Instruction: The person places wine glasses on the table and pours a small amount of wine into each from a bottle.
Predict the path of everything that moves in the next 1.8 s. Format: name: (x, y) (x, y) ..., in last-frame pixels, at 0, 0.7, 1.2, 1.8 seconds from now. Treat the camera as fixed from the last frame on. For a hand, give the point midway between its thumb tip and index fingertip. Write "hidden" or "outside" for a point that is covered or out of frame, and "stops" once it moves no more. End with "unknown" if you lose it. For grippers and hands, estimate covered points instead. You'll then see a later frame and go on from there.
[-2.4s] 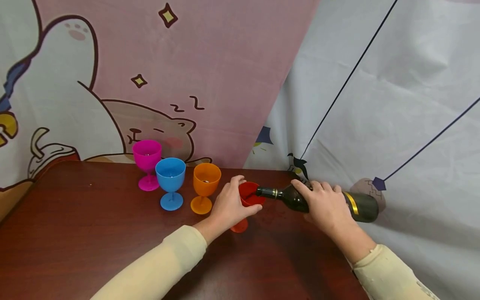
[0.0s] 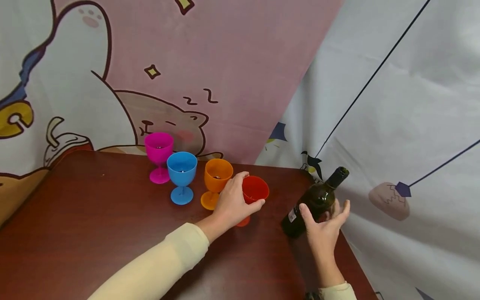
right hand: (332, 203) (291, 188) (281, 148) (276, 154)

